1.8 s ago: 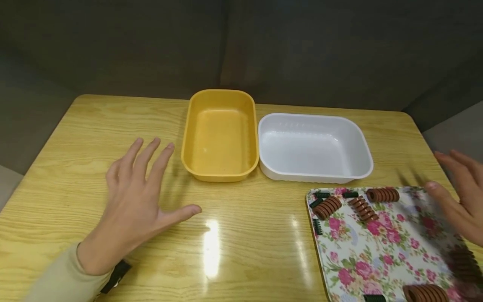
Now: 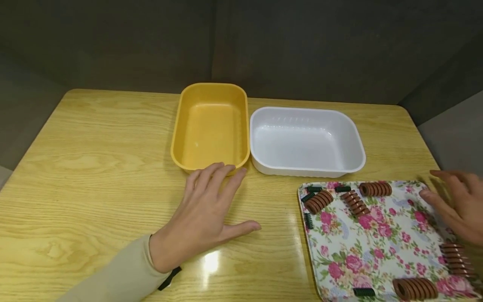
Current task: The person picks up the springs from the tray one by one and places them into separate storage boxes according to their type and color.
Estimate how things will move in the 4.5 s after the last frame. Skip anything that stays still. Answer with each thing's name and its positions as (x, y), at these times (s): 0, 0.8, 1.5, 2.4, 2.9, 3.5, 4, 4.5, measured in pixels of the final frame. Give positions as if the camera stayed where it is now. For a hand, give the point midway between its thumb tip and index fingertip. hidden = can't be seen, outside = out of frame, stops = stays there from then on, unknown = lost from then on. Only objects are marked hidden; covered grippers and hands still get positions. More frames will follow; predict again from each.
left hand: (258, 199) (272, 203) (290, 210) (305, 217) stops
right hand: (432, 176) (421, 185) (422, 188) (420, 191) (420, 192) (420, 191) (427, 188) (428, 189)

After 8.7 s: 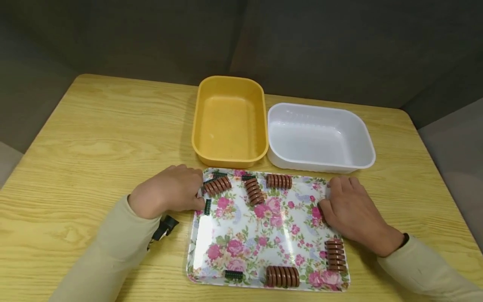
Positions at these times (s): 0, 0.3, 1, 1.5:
left hand: (205, 199) (205, 197) (204, 191) (209, 173)

